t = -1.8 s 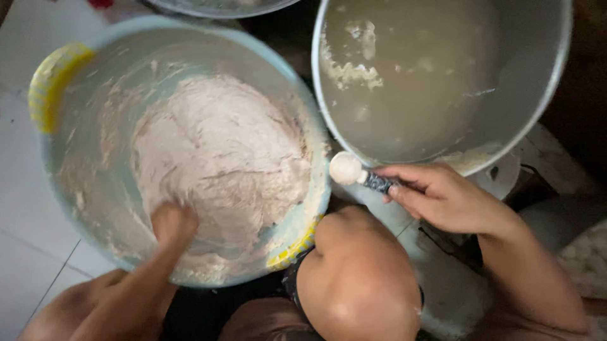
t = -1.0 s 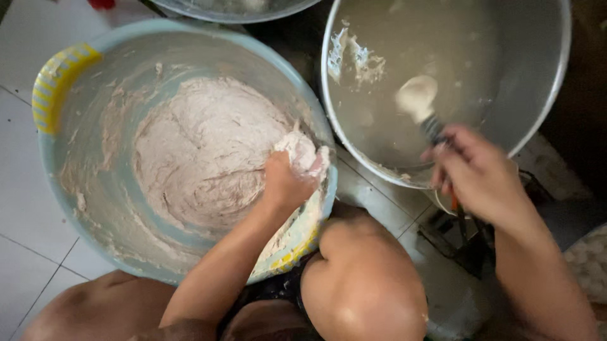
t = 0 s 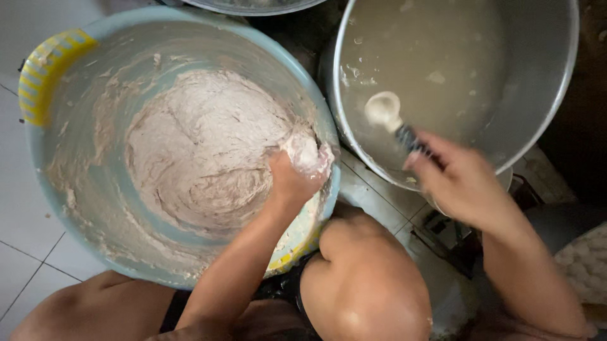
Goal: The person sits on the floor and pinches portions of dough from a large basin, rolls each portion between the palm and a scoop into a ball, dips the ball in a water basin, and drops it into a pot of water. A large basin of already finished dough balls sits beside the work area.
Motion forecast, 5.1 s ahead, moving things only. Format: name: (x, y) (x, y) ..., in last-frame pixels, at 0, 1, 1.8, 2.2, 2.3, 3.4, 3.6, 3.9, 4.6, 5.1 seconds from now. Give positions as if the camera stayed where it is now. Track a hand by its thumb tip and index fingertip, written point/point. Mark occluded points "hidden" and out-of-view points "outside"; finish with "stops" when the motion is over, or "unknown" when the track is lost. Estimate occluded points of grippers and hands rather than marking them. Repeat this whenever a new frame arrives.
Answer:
white scoop with black handle: (400, 131) (392, 142) (382, 99) (383, 142) (368, 158) (363, 165) (350, 177) (372, 164) (439, 109) (366, 170)
mass of pale pink dough: (207, 150) (204, 150) (209, 151) (205, 150) (205, 150) (206, 151) (206, 151) (219, 154) (235, 143) (226, 146)
left hand: (324, 154)/(314, 155) (330, 156)/(320, 156) (315, 154)/(301, 149) (330, 150)/(320, 150) (334, 154)/(323, 153) (336, 158)/(325, 150) (335, 172)/(331, 160) (227, 114)/(217, 110) (282, 212)/(285, 199) (336, 161)/(328, 157)
right hand: (415, 163)/(401, 147) (408, 170)/(396, 146) (395, 126)/(390, 101) (407, 164)/(397, 140) (395, 183)/(383, 156) (385, 194)/(373, 158) (370, 199)/(355, 167) (392, 183)/(375, 156) (450, 135)/(451, 108) (389, 193)/(377, 164)

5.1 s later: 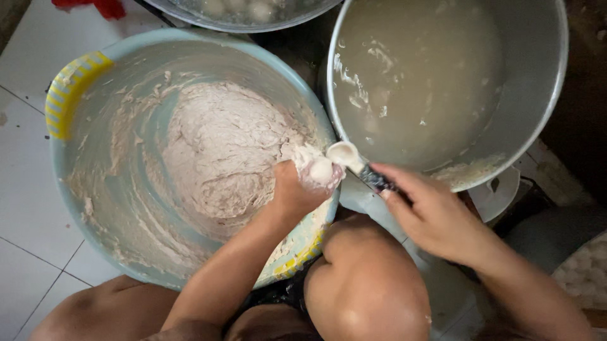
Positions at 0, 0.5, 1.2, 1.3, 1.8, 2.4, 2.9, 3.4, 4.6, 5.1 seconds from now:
white scoop with black handle: (365, 172) (379, 141) (355, 184) (355, 182) (398, 113) (352, 185) (425, 127) hidden (375, 177) (380, 169)
mass of pale pink dough: (231, 153) (233, 154) (230, 152) (229, 153) (228, 154) (226, 155) (236, 165) (239, 168) (235, 160) (232, 165)
left hand: (336, 166)/(329, 162) (320, 164)/(296, 167) (345, 176)/(335, 170) (338, 173)/(323, 165) (326, 164)/(321, 163) (340, 178)/(330, 173) (198, 94)/(192, 95) (265, 140)/(246, 137) (334, 170)/(320, 174) (322, 167)/(302, 172)
right hand: (389, 194)/(376, 167) (398, 172)/(387, 138) (377, 206)/(361, 173) (377, 202)/(360, 171) (411, 141)/(407, 109) (374, 205)/(360, 179) (437, 155)/(435, 121) (229, 303)/(214, 240) (401, 194)/(387, 173) (401, 198)/(387, 167)

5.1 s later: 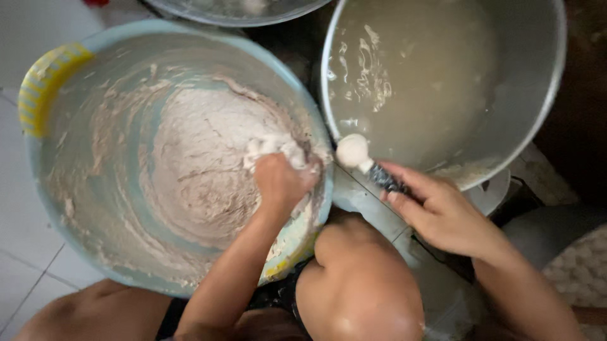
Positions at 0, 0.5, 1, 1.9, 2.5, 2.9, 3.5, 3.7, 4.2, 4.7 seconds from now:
white scoop with black handle: (373, 170) (369, 179) (360, 169) (363, 168) (407, 151) (360, 186) (414, 131) (416, 118) (371, 181) (367, 182)
left hand: (314, 165)/(293, 170) (327, 170)/(319, 171) (292, 154)/(272, 146) (338, 165)/(326, 162) (312, 163)/(303, 167) (339, 178)/(329, 171) (253, 226)/(241, 227) (292, 197)/(290, 197) (329, 171)/(318, 167) (316, 164)/(303, 168)
right hand: (393, 199)/(380, 167) (392, 199)/(382, 170) (384, 190)/(367, 166) (388, 194)/(378, 170) (427, 174)/(426, 150) (379, 209)/(372, 181) (438, 161)/(432, 134) (435, 143)/(435, 119) (393, 195)/(385, 179) (383, 205)/(376, 182)

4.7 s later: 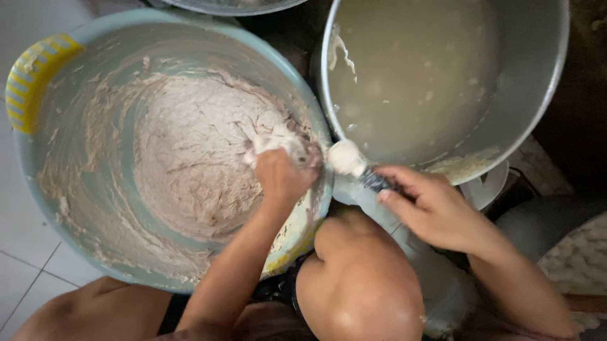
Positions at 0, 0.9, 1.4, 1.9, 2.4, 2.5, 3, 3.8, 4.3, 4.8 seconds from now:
white scoop with black handle: (366, 174) (350, 193) (426, 134) (420, 128) (390, 154) (368, 171) (377, 164) (354, 188) (382, 97) (414, 70)
mass of pale pink dough: (207, 156) (208, 153) (208, 152) (207, 150) (206, 152) (207, 153) (207, 152) (206, 153) (220, 149) (204, 154)
left hand: (314, 157)/(301, 161) (332, 178)/(328, 166) (324, 172)/(319, 171) (300, 146)/(288, 136) (332, 158)/(326, 157) (338, 165)/(327, 156) (312, 147)/(291, 155) (340, 176)/(324, 172) (232, 140)/(203, 142) (331, 139)/(320, 143)
right hand: (383, 197)/(376, 174) (371, 208)/(357, 184) (431, 162)/(432, 136) (432, 153)/(433, 127) (408, 173)/(397, 155) (392, 190)/(380, 167) (400, 192)/(386, 162) (375, 206)/(358, 180) (402, 124)/(389, 98) (427, 107)/(421, 90)

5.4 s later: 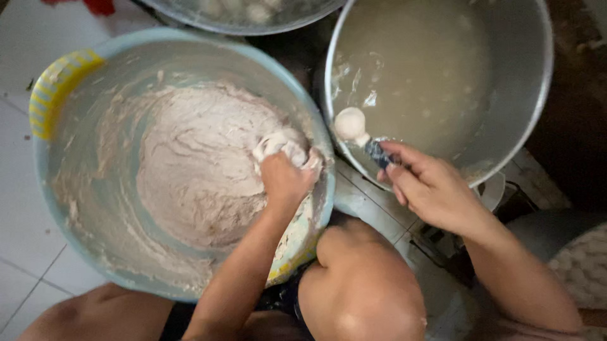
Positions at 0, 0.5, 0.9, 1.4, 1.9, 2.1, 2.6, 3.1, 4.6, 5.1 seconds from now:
white scoop with black handle: (369, 145) (359, 167) (366, 152) (367, 170) (378, 140) (385, 124) (352, 186) (420, 119) (372, 211) (362, 180)
mass of pale pink dough: (211, 166) (212, 163) (211, 165) (210, 163) (211, 165) (214, 164) (211, 163) (211, 160) (197, 163) (219, 165)
left hand: (317, 155)/(301, 159) (332, 164)/(323, 161) (318, 163)/(308, 161) (331, 166)/(320, 166) (321, 165)/(303, 167) (316, 166)/(309, 166) (341, 181)/(331, 171) (310, 132)/(300, 133) (225, 210)/(223, 199) (326, 167)/(317, 165)
right hand: (392, 171)/(378, 150) (384, 191)/(373, 161) (390, 180)/(374, 151) (392, 188)/(380, 160) (397, 171)/(387, 144) (403, 147)/(399, 122) (374, 207)/(366, 180) (435, 146)/(437, 116) (385, 234)/(378, 212) (384, 199)/(373, 181)

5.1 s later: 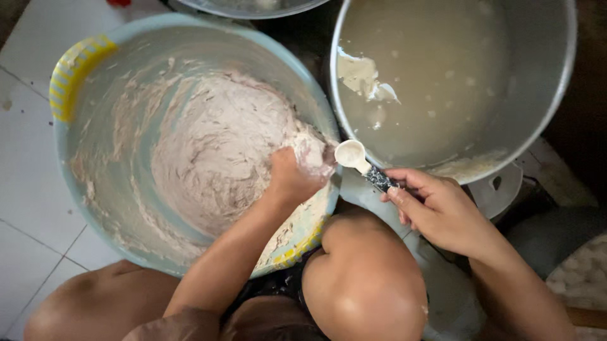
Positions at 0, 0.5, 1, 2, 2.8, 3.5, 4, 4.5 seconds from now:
white scoop with black handle: (370, 171) (361, 166) (399, 134) (391, 96) (351, 164) (365, 155) (377, 124) (404, 72)
left hand: (334, 158)/(325, 156) (320, 162)/(309, 158) (325, 150)/(318, 152) (306, 151)/(285, 148) (335, 157)/(322, 143) (340, 156)/(326, 149) (310, 158)/(291, 159) (334, 141)/(325, 141)
right hand: (393, 191)/(382, 172) (384, 187)/(370, 164) (412, 164)/(406, 140) (407, 124)/(405, 89) (376, 182)/(361, 162) (386, 171)/(376, 143) (395, 148)/(381, 119) (421, 102)/(424, 76)

